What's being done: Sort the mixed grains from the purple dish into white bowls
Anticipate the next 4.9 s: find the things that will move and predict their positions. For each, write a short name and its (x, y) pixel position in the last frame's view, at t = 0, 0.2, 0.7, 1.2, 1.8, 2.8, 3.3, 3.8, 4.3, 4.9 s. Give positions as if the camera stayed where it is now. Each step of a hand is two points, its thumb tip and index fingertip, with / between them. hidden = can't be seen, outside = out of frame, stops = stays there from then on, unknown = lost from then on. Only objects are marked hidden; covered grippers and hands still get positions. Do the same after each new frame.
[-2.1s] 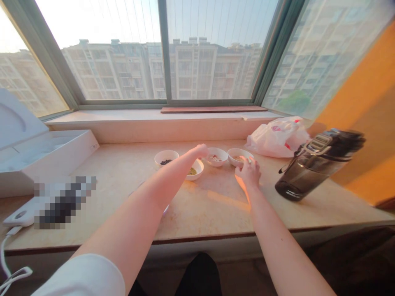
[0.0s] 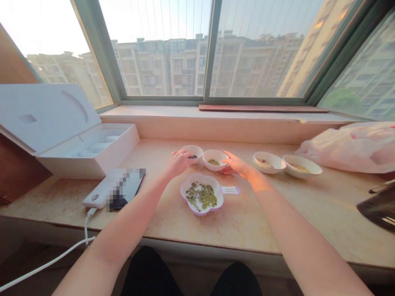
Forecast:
white bowl with black beans: (191, 155) (189, 155) (185, 163) (185, 163) stops
white bowl with green mung beans: (215, 160) (212, 161) (207, 163) stops
left hand: (191, 160)/(194, 160) (188, 161)/(191, 165) (193, 171)/(187, 180) (194, 171)/(189, 176) (190, 167)/(188, 175) (192, 175)/(189, 183) (193, 173)/(190, 175) (192, 171)/(182, 180) (193, 175)/(194, 182) unknown
right hand: (221, 162)/(220, 154) (217, 162)/(216, 155) (218, 158)/(219, 153) (211, 170)/(206, 170) (206, 181)/(202, 180) (202, 194)/(195, 196) (211, 163)/(210, 164) (213, 161)/(211, 161) (215, 160)/(211, 158) (213, 163)/(204, 162)

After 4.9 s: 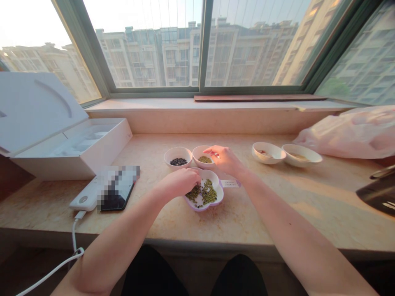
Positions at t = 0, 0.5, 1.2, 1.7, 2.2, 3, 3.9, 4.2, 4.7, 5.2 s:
right hand: (211, 156)/(202, 155) (210, 155)/(202, 154) (209, 157)/(203, 157) (196, 203)/(183, 189) (192, 191)/(190, 193) (209, 154)/(207, 158) (207, 156)/(204, 158) (203, 170)/(196, 171) (200, 200)/(201, 192) (202, 186)/(198, 190)

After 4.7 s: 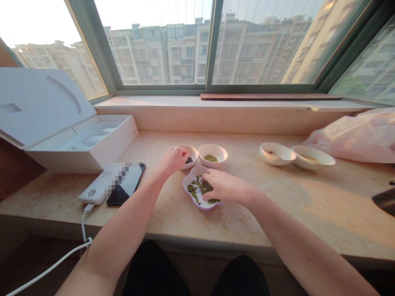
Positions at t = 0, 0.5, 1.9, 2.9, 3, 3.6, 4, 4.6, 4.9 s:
left hand: (185, 156)/(182, 163) (185, 155)/(185, 163) (213, 199)/(218, 192) (211, 195)/(215, 202) (210, 195)/(212, 202) (200, 165)/(200, 167) (185, 152)/(189, 155) (187, 154)/(192, 157) (188, 154)/(193, 157)
right hand: (205, 198)/(206, 191) (208, 185)/(203, 189) (216, 153)/(212, 150) (214, 153)/(211, 150) (214, 153)/(211, 150) (214, 156)/(211, 156) (198, 203)/(188, 184) (193, 190)/(194, 189) (196, 189)/(197, 190)

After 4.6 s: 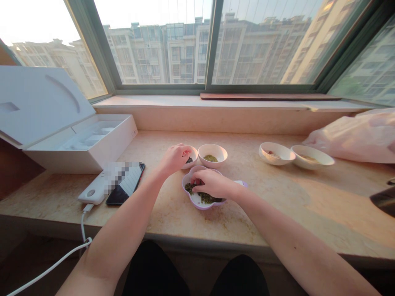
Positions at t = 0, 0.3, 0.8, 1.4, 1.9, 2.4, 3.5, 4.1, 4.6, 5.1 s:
left hand: (187, 154)/(192, 156) (187, 154)/(192, 156) (194, 156)/(199, 158) (201, 184)/(205, 193) (202, 185)/(200, 192) (203, 174)/(202, 179) (185, 156)/(184, 163) (187, 155)/(191, 157) (194, 164)/(199, 167) (202, 191)/(209, 194)
right hand: (193, 190)/(194, 189) (196, 188)/(197, 190) (204, 161)/(200, 163) (213, 155)/(209, 156) (213, 154)/(209, 155) (211, 163)/(205, 164) (201, 190)/(203, 193) (206, 183)/(200, 188) (205, 162)/(203, 163) (215, 153)/(210, 153)

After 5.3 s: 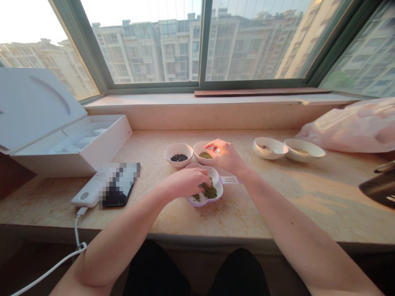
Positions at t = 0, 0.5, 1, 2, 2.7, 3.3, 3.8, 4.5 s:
left hand: (202, 189)/(209, 192) (206, 191)/(208, 196) (206, 190)/(205, 194) (203, 189)/(203, 195) (180, 149)/(180, 156) (184, 153)/(185, 158) (184, 153)/(186, 157) (198, 179)/(204, 183)
right hand: (209, 151)/(205, 150) (208, 151)/(205, 150) (208, 151)/(204, 150) (207, 152)/(203, 152) (195, 190)/(186, 179) (193, 188)/(190, 188) (195, 185)/(194, 188) (209, 150)/(205, 151)

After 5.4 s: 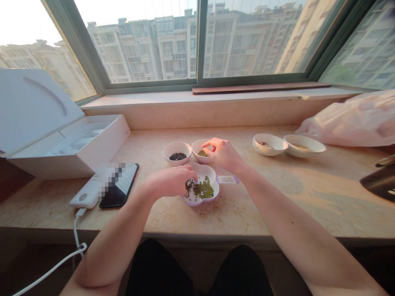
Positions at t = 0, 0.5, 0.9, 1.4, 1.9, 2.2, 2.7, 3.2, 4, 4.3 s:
left hand: (182, 191)/(191, 188) (184, 188)/(191, 187) (186, 187)/(188, 190) (183, 184)/(187, 190) (185, 188)/(188, 192) (187, 190)/(188, 194) (194, 183)/(192, 188) (179, 148)/(179, 154) (187, 152)/(188, 156) (187, 151)/(189, 155)
right hand: (205, 150)/(202, 150) (203, 151)/(200, 151) (203, 151)/(200, 152) (203, 151)/(200, 152) (203, 151)/(200, 153) (203, 151)/(199, 153) (204, 150)/(201, 151) (195, 194)/(184, 181) (196, 189)/(198, 192) (198, 188)/(196, 191)

